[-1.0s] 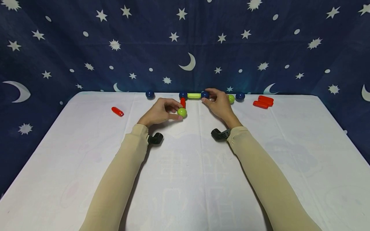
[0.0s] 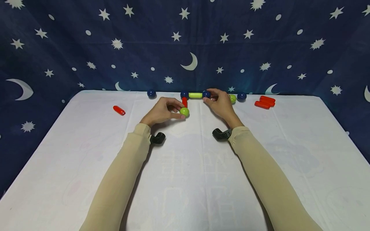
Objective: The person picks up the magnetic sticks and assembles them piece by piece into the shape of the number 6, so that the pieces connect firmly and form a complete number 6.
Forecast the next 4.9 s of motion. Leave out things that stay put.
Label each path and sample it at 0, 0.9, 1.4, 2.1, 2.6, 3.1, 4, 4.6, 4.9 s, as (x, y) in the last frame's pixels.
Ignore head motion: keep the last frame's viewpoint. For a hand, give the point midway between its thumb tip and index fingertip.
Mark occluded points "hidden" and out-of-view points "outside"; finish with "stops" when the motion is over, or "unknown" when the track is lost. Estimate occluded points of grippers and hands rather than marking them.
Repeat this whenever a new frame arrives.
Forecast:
red magnetic stick: (119, 110) (119, 110) (119, 110) (119, 109) (121, 107) (123, 104) (149, 106) (171, 109) (178, 116)
left hand: (185, 113) (145, 98) (123, 102) (123, 107) (124, 105) (125, 102) (151, 104) (174, 110) (182, 117)

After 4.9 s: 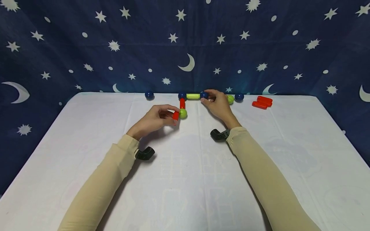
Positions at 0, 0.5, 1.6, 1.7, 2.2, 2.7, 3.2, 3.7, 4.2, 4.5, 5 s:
red magnetic stick: (176, 117) (182, 124) stops
blue magnetic ball: (150, 95) (150, 95) (150, 95) (150, 95) (150, 95) (150, 95) (150, 95) (149, 95) (150, 95) (153, 93) (159, 97)
left hand: (179, 118) (185, 123) (186, 122) (186, 122) (178, 115) (160, 103) (148, 93) (149, 93) (150, 93) (154, 92) (161, 96)

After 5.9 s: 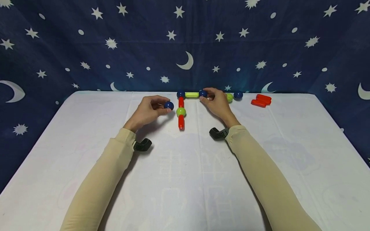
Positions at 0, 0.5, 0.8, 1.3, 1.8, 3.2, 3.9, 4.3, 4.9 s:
blue magnetic ball: (169, 106) (174, 122) (175, 130) (179, 133) stops
left hand: (171, 106) (175, 123) (176, 131) (180, 135) (181, 134) (183, 110) stops
right hand: (203, 93) (203, 93) (203, 93) (203, 93) (203, 93) (203, 93) (204, 91) (211, 87) (243, 90)

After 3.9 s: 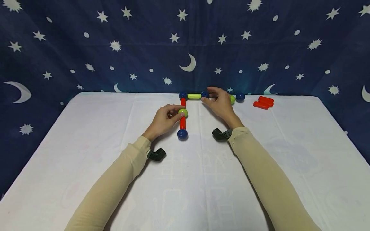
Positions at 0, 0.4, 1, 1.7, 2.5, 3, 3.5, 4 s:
red magnetic stick: (261, 105) (261, 105) (261, 105) (261, 105) (260, 105) (260, 105) (261, 102) (250, 101)
right hand: (206, 93) (213, 89) (245, 92) (262, 103) (262, 105) (263, 104) (262, 101) (251, 100)

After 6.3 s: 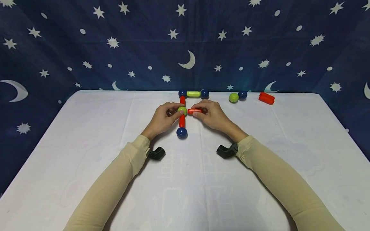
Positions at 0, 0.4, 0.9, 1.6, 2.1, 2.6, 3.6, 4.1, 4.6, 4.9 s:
right hand: (193, 111) (192, 111) (193, 111) (194, 109) (202, 107) (226, 102) (266, 93) (269, 97) stops

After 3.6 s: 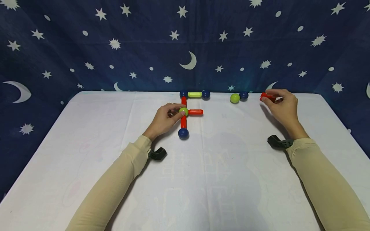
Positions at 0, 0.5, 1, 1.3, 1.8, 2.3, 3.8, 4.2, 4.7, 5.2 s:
red magnetic stick: (267, 100) (268, 100) (266, 100) (265, 100) (261, 96) (245, 98) (203, 117) (201, 124) (199, 133) (198, 134)
right hand: (267, 94) (270, 97) (269, 100) (269, 99) (263, 94) (246, 97) (203, 118) (200, 125) (198, 133) (197, 135)

